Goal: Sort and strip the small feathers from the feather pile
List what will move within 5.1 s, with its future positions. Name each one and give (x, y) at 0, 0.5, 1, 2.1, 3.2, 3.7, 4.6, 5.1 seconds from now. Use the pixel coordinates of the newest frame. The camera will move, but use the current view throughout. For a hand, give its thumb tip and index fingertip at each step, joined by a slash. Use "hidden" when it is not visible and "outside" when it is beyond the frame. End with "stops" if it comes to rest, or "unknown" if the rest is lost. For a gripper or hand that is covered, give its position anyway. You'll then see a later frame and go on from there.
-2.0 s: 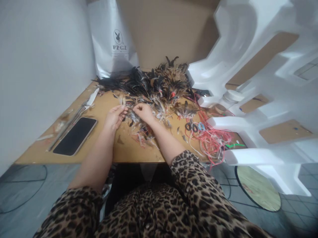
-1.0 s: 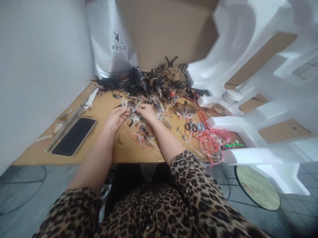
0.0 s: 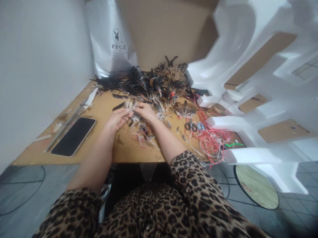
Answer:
small bunch of brown and white feathers: (130, 105) (131, 105) (125, 104) (128, 105) (123, 103) (129, 103) stops
left hand: (130, 111)/(131, 110) (133, 112)/(132, 111) (128, 108)/(128, 109) (129, 110)/(129, 109) (125, 109)/(124, 109) (129, 111)/(129, 111) stops
right hand: (133, 108)/(135, 110) (132, 108)/(136, 109) (135, 109)/(135, 111) (135, 107)/(136, 108) (136, 105)/(138, 103) (131, 108)/(135, 109) (133, 105)/(137, 107) (131, 107)/(133, 110)

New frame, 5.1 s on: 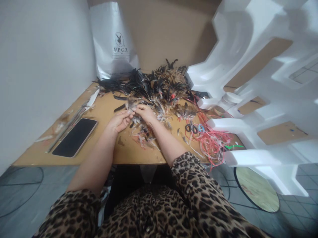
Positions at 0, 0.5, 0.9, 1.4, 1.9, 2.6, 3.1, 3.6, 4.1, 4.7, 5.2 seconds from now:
small bunch of brown and white feathers: (131, 105) (128, 101) (131, 103) (132, 103) (132, 105) (116, 100) (118, 99) (122, 102) (125, 104) (129, 106) (131, 106)
left hand: (132, 113)/(132, 111) (130, 109)/(127, 109) (132, 110)/(131, 110) (134, 113)/(134, 112) (135, 114)/(135, 114) (121, 105)/(121, 106) (122, 106)/(122, 107) (126, 107)/(126, 109) (129, 109)/(129, 110) (133, 112)/(133, 112) (135, 113)/(134, 114)
right hand: (132, 109)/(134, 112) (133, 106)/(135, 109) (133, 107)/(136, 110) (132, 108)/(134, 111) (131, 110)/(135, 113) (134, 116)/(135, 116) (137, 114)/(137, 116) (135, 111)/(137, 112) (137, 107)/(139, 111) (135, 107)/(138, 110) (133, 109)/(137, 111)

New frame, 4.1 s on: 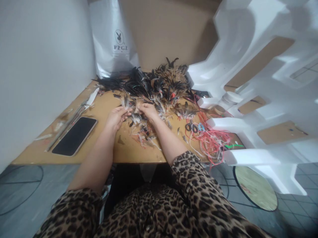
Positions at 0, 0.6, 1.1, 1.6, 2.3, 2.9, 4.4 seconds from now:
left hand: (129, 108)/(129, 109) (132, 111)/(133, 111) (135, 112)/(134, 113) (133, 112)/(133, 112) (133, 112)/(134, 112) (132, 112)/(133, 111) (134, 113)/(134, 113)

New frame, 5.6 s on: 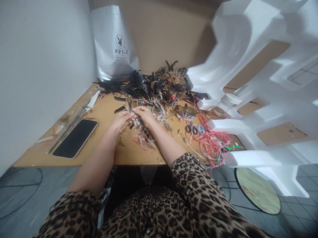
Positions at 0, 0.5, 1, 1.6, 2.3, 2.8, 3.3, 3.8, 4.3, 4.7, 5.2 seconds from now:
small bunch of brown and white feathers: (131, 106) (132, 105) (133, 105) (133, 106) (121, 101) (122, 102) (128, 105) stops
small pale feather: hidden hidden hidden hidden (137, 116) (138, 108) (139, 104) (135, 105) hidden hidden hidden
left hand: (134, 114)/(134, 115) (135, 115)/(135, 115) (135, 116)/(136, 116) (136, 116)/(135, 117) (125, 108)/(126, 109) (127, 108)/(127, 110) (131, 112)/(132, 112) (132, 114)/(133, 112) (134, 113)/(135, 113) (132, 113)/(133, 112) (130, 114)/(131, 113)
right hand: (132, 109)/(134, 110) (132, 111)/(135, 113) (131, 111)/(137, 114) (131, 111)/(139, 115) (137, 120)/(139, 120) (140, 112)/(140, 114) (138, 109)/(140, 109) (135, 110)/(136, 110) (135, 110)/(137, 112) (133, 110)/(136, 112) (133, 110)/(134, 111)

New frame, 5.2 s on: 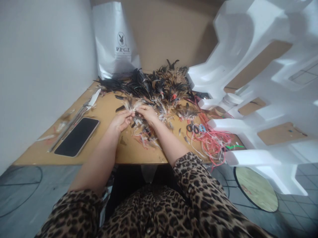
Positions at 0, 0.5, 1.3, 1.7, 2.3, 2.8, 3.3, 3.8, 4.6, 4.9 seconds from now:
left hand: (132, 113)/(132, 112) (131, 111)/(131, 110) (133, 112)/(133, 110) (132, 111)/(131, 110) (132, 113)/(132, 111) (132, 109)/(131, 111) (135, 110)/(135, 112) (137, 112)/(137, 113) (138, 114)/(138, 115) (134, 111)/(135, 110)

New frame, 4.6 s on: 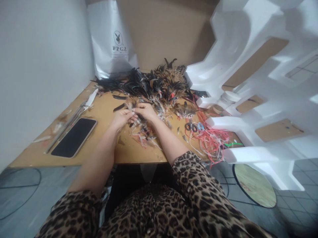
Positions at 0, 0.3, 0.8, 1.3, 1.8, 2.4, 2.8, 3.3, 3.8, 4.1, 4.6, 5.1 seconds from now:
small bunch of brown and white feathers: (132, 104) (128, 103) (133, 104) (140, 102) (138, 104) (127, 99) (128, 99) (129, 99) (129, 98) (132, 101) (137, 104) (137, 104)
white tying string: hidden hidden hidden (168, 149) (168, 149) (168, 149) (166, 151) (165, 127) (152, 118) (151, 117) stops
left hand: (136, 113)/(136, 115) (131, 111)/(132, 110) (137, 112)/(138, 110) (143, 113)/(143, 114) (140, 114)/(139, 116) (131, 108)/(132, 109) (133, 108)/(132, 109) (133, 108)/(133, 109) (133, 108)/(134, 108) (136, 111)/(137, 111) (139, 115)/(140, 115) (139, 114)/(139, 114)
right hand: (133, 109)/(137, 112) (131, 114)/(131, 108) (136, 114)/(133, 107) (141, 107)/(143, 111) (138, 108)/(141, 112) (155, 87)/(154, 94) (165, 149)/(167, 147) (164, 122)/(166, 122) (149, 113)/(151, 114) (149, 113)/(150, 114) (146, 117)/(147, 117) (149, 113)/(149, 113)

